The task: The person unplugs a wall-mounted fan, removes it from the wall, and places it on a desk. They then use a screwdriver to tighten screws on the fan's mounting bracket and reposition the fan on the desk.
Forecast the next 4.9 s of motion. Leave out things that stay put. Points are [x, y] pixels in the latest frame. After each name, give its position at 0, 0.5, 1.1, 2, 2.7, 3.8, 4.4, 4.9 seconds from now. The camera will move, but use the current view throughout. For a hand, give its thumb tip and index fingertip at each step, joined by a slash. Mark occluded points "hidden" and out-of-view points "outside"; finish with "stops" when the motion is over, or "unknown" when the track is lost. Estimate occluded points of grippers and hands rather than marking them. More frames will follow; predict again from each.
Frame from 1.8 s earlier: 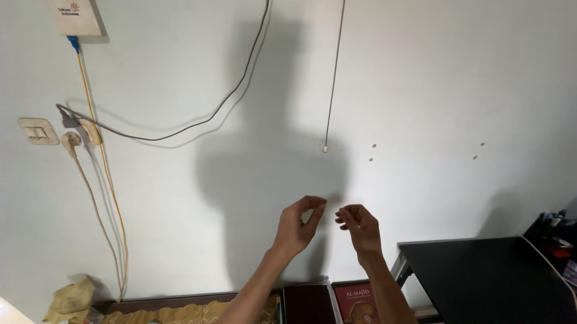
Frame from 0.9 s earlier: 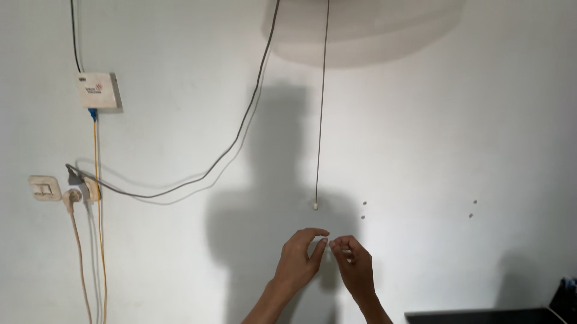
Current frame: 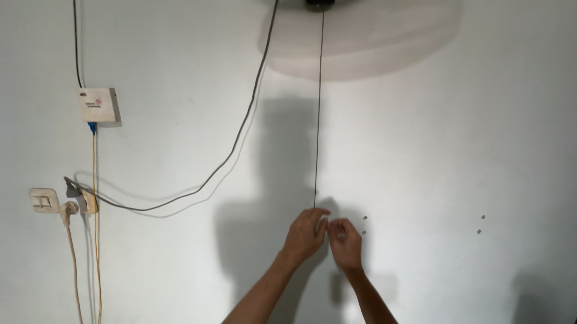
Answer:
thin pull cord with white knob: [319, 115] [319, 115] [310, 158] [314, 158] [319, 130] [317, 124] [313, 175] [313, 175]
left hand: [324, 220]/[326, 214] [313, 212]/[316, 204] [320, 216]/[321, 207] [311, 214]/[311, 220] [309, 214]/[310, 219] [309, 215]/[309, 220] [301, 217]/[295, 204] [261, 230]/[258, 219]
right hand: [329, 225]/[331, 225] [315, 215]/[321, 211] [308, 224]/[315, 222] [307, 238]/[311, 240] [306, 238]/[310, 239] [308, 237]/[311, 241] [300, 238]/[311, 221] [270, 238]/[272, 226]

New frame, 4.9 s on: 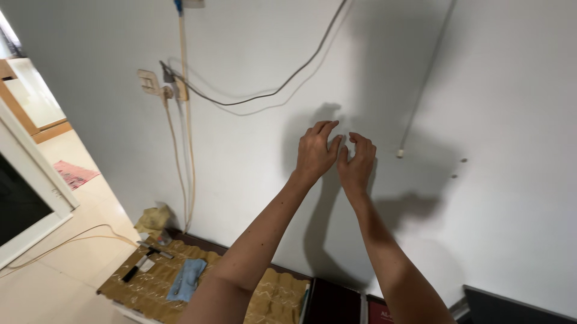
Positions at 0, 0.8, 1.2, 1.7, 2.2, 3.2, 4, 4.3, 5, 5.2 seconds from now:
grey power plug with cord: [168, 75] [168, 75] [168, 75] [168, 75] [168, 75] [162, 79] [156, 81] [153, 81] [150, 80] [148, 79]
left hand: [338, 137]/[336, 124] [212, 136]/[205, 118] [168, 131]/[162, 113] [153, 115]/[151, 107] [152, 96]/[150, 92] [165, 98]/[166, 97] [165, 100]/[168, 101] [169, 100]/[172, 101] [169, 102]/[172, 103] [165, 103]/[167, 102]
right hand: [345, 148]/[350, 136] [234, 128]/[233, 118] [187, 117]/[187, 112] [170, 104]/[171, 99] [168, 89]/[172, 83] [166, 72]/[172, 73] [171, 72]/[173, 75] [173, 71]/[175, 75] [178, 70]/[181, 72] [178, 69]/[182, 73]

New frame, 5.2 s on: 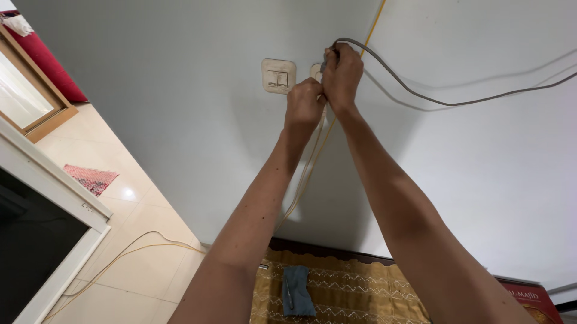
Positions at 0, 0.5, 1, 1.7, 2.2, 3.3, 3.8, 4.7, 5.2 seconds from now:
grey power plug with cord: [325, 63] [317, 33] [365, 89] [412, 191] [462, 233] outside outside hidden hidden
left hand: [322, 94]/[324, 92] [331, 96]/[332, 89] [326, 100]/[325, 92] [374, 130]/[370, 118] [454, 191]/[456, 175] outside outside unknown
right hand: [330, 49]/[332, 54] [315, 1]/[325, 14] [371, 72]/[368, 82] [421, 178]/[420, 176] [474, 207]/[470, 206] outside outside unknown

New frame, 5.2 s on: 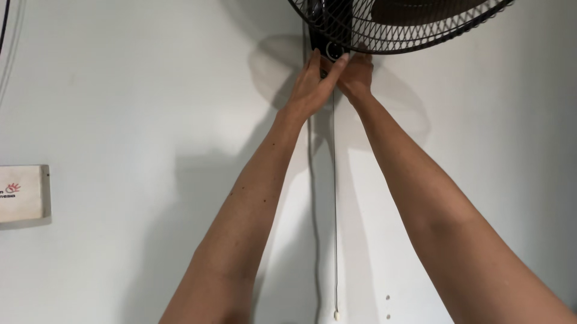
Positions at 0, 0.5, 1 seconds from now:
black wall fan with wire cage: [379, 20] [392, 26] [395, 29]
left hand: [345, 62]/[314, 52] [355, 62]/[317, 41] [354, 68]/[321, 40]
right hand: [319, 57]/[362, 47] [317, 52]/[357, 35] [320, 52]/[354, 35]

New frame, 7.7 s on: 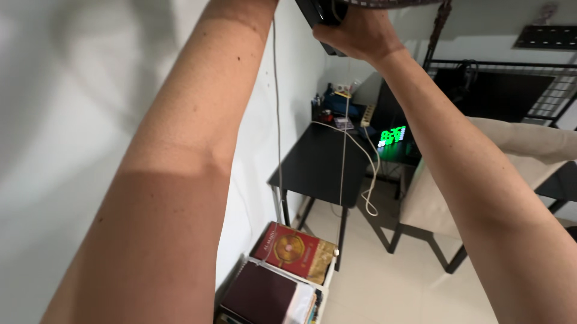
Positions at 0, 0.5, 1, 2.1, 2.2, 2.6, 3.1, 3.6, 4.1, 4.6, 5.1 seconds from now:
black wall fan with wire cage: [347, 7] [400, 34] [390, 77] [363, 125] [371, 135] [376, 165] [355, 198] [353, 223] [353, 230] [361, 232] [353, 232]
thin pull cord with white knob: [343, 162] [384, 198] [391, 222] hidden hidden hidden hidden hidden hidden hidden hidden
right hand: [323, 35]/[335, 21] [360, 105]/[351, 87] [356, 164]/[366, 126] [338, 212]/[348, 184] [338, 222]/[346, 193] [340, 245]/[341, 218] [338, 273]/[335, 245] [347, 297]/[342, 273] [349, 313]/[346, 271] [379, 297]/[377, 281] [416, 176]/[398, 180]

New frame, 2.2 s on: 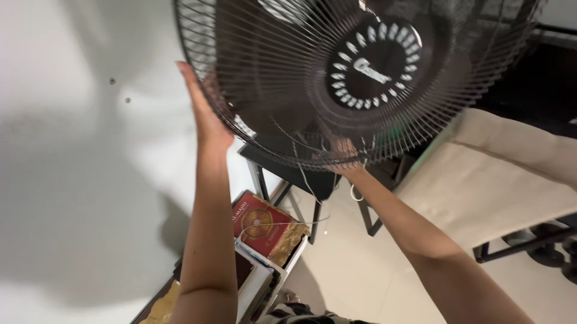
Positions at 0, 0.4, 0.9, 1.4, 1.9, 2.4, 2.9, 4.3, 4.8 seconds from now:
black wall fan with wire cage: [361, 70] [359, 105] [332, 136] [327, 161] [326, 167] [331, 169] [324, 168] [325, 168] [320, 170]
left hand: [177, 74]/[216, 63] [192, 124]/[237, 106] [188, 191]/[222, 163] [208, 214]/[232, 196] [220, 205]/[240, 188] [231, 195]/[251, 186] [231, 193]/[250, 188] [250, 160]/[252, 165] [264, 144]/[257, 150]
right hand: [314, 158]/[327, 131] [312, 179]/[318, 155] [305, 202]/[307, 179] [311, 224]/[311, 204] [309, 236]/[315, 203] [340, 228]/[342, 216] [401, 125]/[383, 127] [395, 158]/[375, 158] [387, 182]/[367, 177]

